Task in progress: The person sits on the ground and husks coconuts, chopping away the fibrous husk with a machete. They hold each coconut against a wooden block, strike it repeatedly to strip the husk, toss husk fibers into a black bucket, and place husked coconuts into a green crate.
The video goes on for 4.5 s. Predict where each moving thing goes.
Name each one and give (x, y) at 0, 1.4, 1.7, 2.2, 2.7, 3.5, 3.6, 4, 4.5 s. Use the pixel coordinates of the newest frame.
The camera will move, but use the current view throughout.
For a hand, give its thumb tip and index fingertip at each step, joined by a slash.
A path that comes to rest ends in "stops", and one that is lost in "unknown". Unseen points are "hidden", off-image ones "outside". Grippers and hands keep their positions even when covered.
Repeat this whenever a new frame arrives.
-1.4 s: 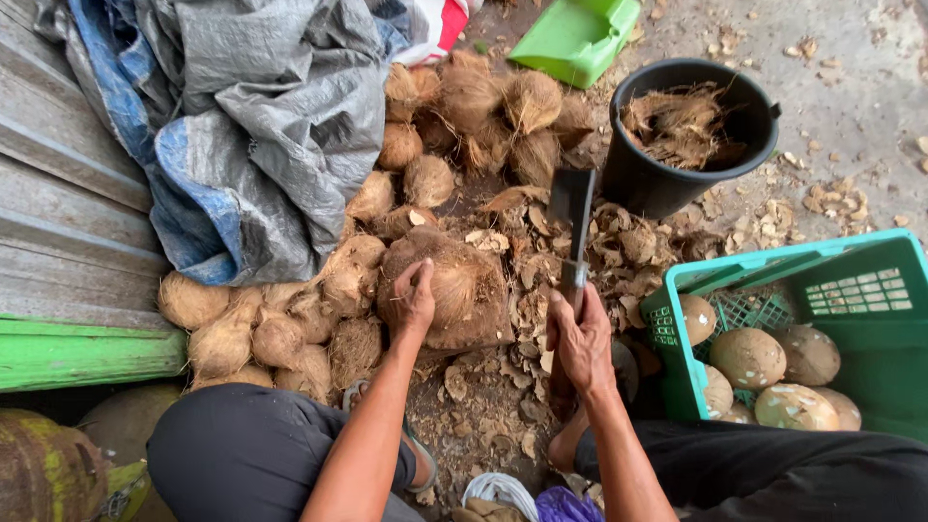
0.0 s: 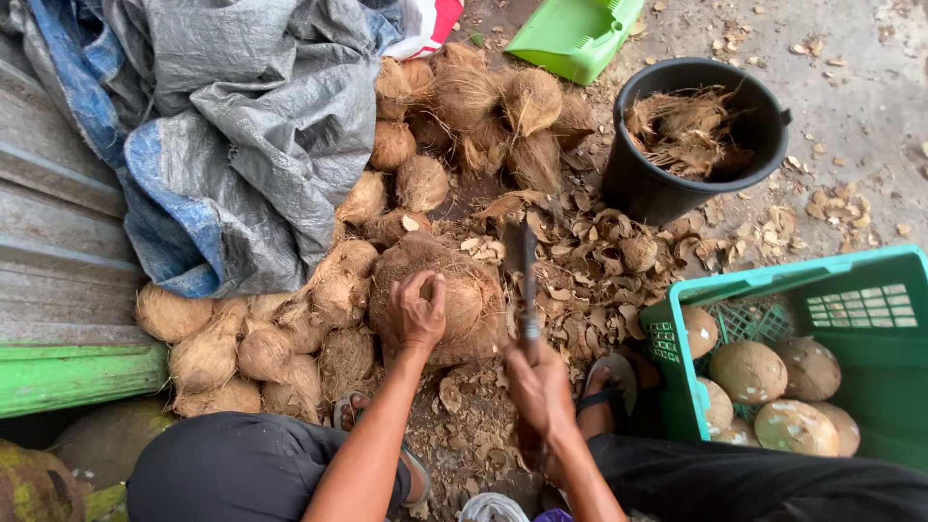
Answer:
machete with wooden handle: (529, 326) (491, 341) (490, 332) (518, 309) (546, 294) (504, 319) (536, 296) (483, 331) (482, 329)
brown coconut: (450, 303) (404, 304) (409, 313) (428, 298) (437, 296) (436, 301) (436, 302) (422, 307) (423, 305)
left hand: (439, 280)/(436, 283) (377, 271)/(370, 284) (420, 296)/(381, 266) (429, 285)/(393, 276) (412, 272)/(390, 276) (420, 278)/(407, 273) (420, 279)/(405, 272) (434, 292)/(411, 275) (429, 290)/(408, 273)
right hand: (510, 347)/(517, 366) (475, 360)/(492, 377) (472, 354)/(481, 362) (495, 328)/(501, 328) (517, 323)/(520, 346) (485, 339)/(489, 352) (504, 323)/(508, 349) (470, 353)/(484, 368) (469, 352)/(479, 364)

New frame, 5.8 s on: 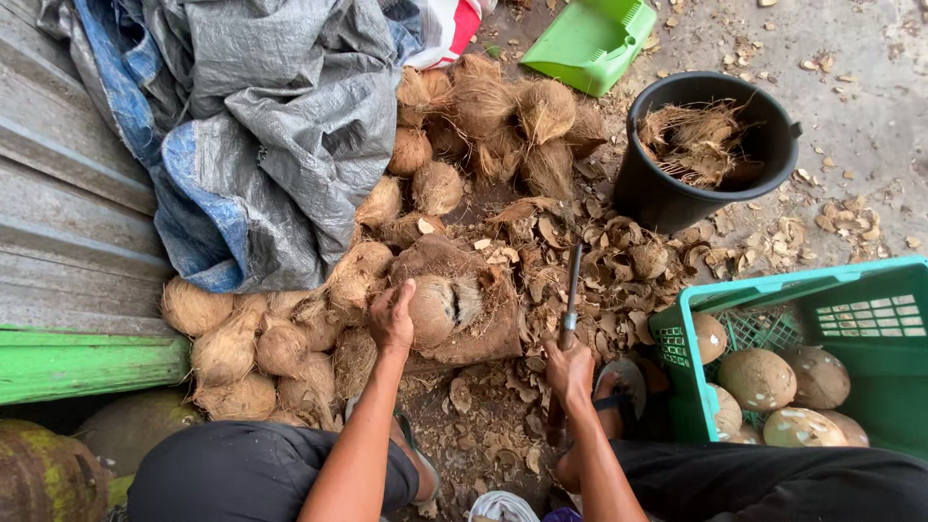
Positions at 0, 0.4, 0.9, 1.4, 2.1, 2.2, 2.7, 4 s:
machete with wooden handle: (568, 322) (542, 337) stops
brown coconut: (438, 309) (437, 311) (430, 304) (420, 294) (411, 286) (411, 287) (419, 294) (438, 309)
clump of brown husk fibers: hidden hidden hidden (475, 289) (473, 292) (481, 291) (696, 148) hidden
left hand: (405, 282)/(407, 289) (417, 283)/(418, 290) (445, 299)/(405, 269) (444, 292)/(406, 267) (416, 259)/(390, 264) (416, 263)/(390, 266) (427, 274)/(398, 271) (467, 303)/(429, 273)
right hand: (548, 337)/(556, 352) (471, 345)/(458, 290) (463, 329)/(462, 298) (457, 320)/(449, 297) (470, 324)/(473, 303) (477, 301)/(478, 275) (668, 146)/(672, 149) (471, 325)/(470, 329)

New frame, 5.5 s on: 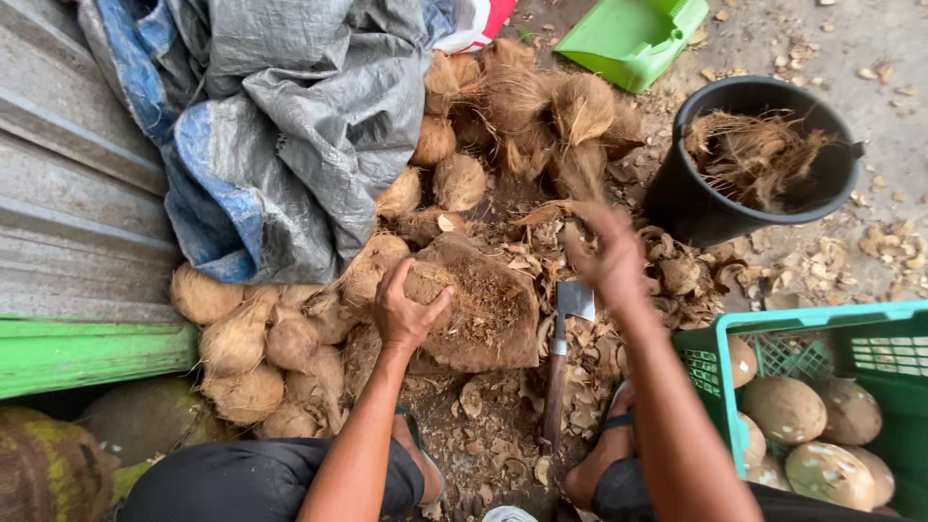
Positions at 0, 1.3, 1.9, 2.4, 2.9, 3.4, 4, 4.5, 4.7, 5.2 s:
machete with wooden handle: (558, 347) (521, 348) (531, 331) (528, 334) (510, 341) (507, 348) (505, 341) (518, 341) (518, 336) (531, 341)
brown coconut: (426, 293) (457, 297) (454, 301) (461, 302) (464, 300) (462, 305) (460, 302) (457, 307) (460, 305) (453, 309)
left hand: (449, 288)/(414, 260) (441, 258)/(445, 280) (434, 254)/(430, 271) (438, 265)/(431, 282) (447, 264)/(447, 282) (446, 264)/(445, 281) (447, 268)/(445, 286) (444, 268)/(440, 283) (442, 272)/(440, 289) (441, 271)/(434, 284)
right hand: (568, 234)/(583, 210) (518, 375)/(520, 375) (515, 367)/(519, 374) (507, 365)/(509, 372) (512, 372)/(512, 371) (497, 366)/(507, 386) (501, 371)/(511, 385) (511, 367)/(526, 382) (503, 363)/(516, 382) (514, 371)/(526, 387)

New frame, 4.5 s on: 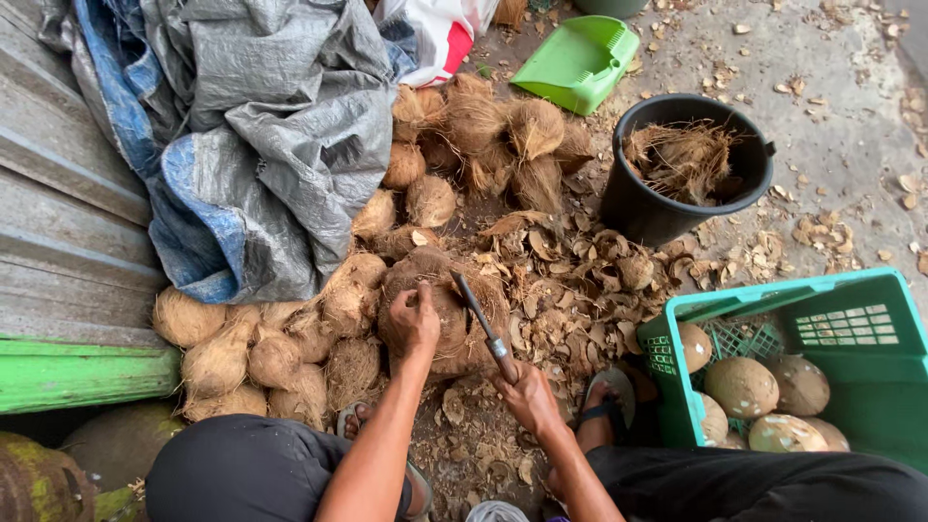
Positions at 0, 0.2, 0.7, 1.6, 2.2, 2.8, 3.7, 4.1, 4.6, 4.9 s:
machete with wooden handle: (497, 348) (497, 342) (510, 347) (488, 345) (488, 346) (508, 325) (484, 355) (520, 336) (513, 340) (495, 354)
left hand: (423, 283)/(420, 299) (421, 287)/(421, 305) (420, 286)/(415, 300) (423, 277)/(424, 292) (429, 281)/(430, 297) (428, 284)/(430, 299) (431, 276)/(431, 288) (443, 284)/(436, 292) (450, 285)/(418, 272) (431, 281)/(424, 294)
right hand: (493, 373)/(508, 387) (484, 369)/(498, 387) (495, 377)/(508, 392) (476, 372)/(490, 392) (489, 383)/(493, 394) (487, 360)/(502, 380) (477, 379)/(488, 383) (498, 362)/(512, 383) (495, 364)/(502, 386) (484, 375)/(498, 397)

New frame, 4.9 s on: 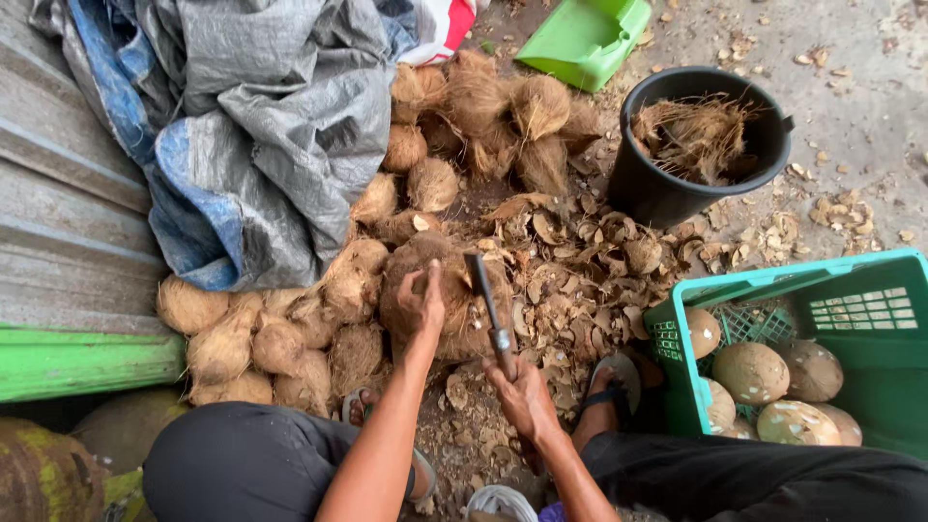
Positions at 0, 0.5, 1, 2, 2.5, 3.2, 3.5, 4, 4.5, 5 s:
machete with wooden handle: (499, 339) (495, 336) (497, 342) (504, 337) (505, 340) (497, 332) (486, 333) (508, 325) (541, 307) (519, 317)
left hand: (435, 267)/(428, 279) (429, 273)/(430, 281) (433, 270)/(432, 282) (444, 271)/(434, 279) (443, 272)/(433, 279) (445, 277)/(408, 282) (436, 282)/(402, 285) (455, 279)/(435, 275) (428, 276)/(427, 284) (427, 271)/(429, 288)
right hand: (488, 360)/(502, 382) (484, 363)/(488, 372) (483, 357)/(493, 376) (495, 354)/(505, 371) (492, 357)/(501, 381) (487, 357)/(497, 371) (477, 356)/(488, 373) (489, 350)/(498, 371) (523, 331)/(530, 343) (498, 347)/(505, 367)

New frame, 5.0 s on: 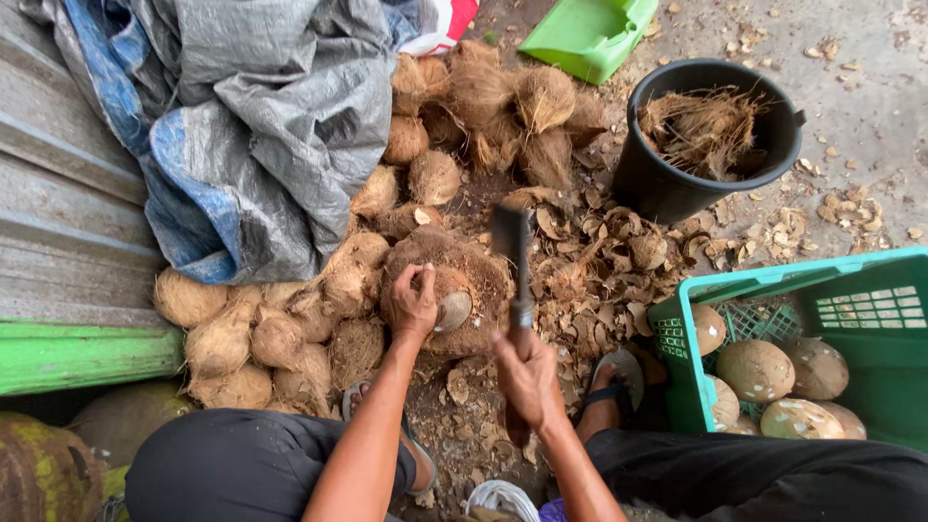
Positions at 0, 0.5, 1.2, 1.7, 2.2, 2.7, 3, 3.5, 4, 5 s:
machete with wooden handle: (521, 313) (529, 317) (485, 332) (496, 334) (517, 327) (491, 340) (509, 333) (504, 334) (504, 325) (513, 317)
left hand: (428, 265)/(430, 283) (426, 266)/(423, 280) (432, 274)/(428, 286) (450, 281)/(429, 273) (431, 265)/(432, 274) (433, 259)/(434, 270) (434, 261)/(435, 275) (433, 265)/(435, 279) (434, 266)/(434, 278) (438, 259)/(434, 274)
right hand: (499, 343)/(506, 363) (497, 340)/(499, 367) (488, 360)/(492, 374) (485, 363)/(498, 382) (493, 351)/(502, 372) (481, 350)/(498, 376) (489, 349)/(491, 366) (492, 356)/(496, 369) (482, 349)/(494, 372) (495, 343)/(506, 351)

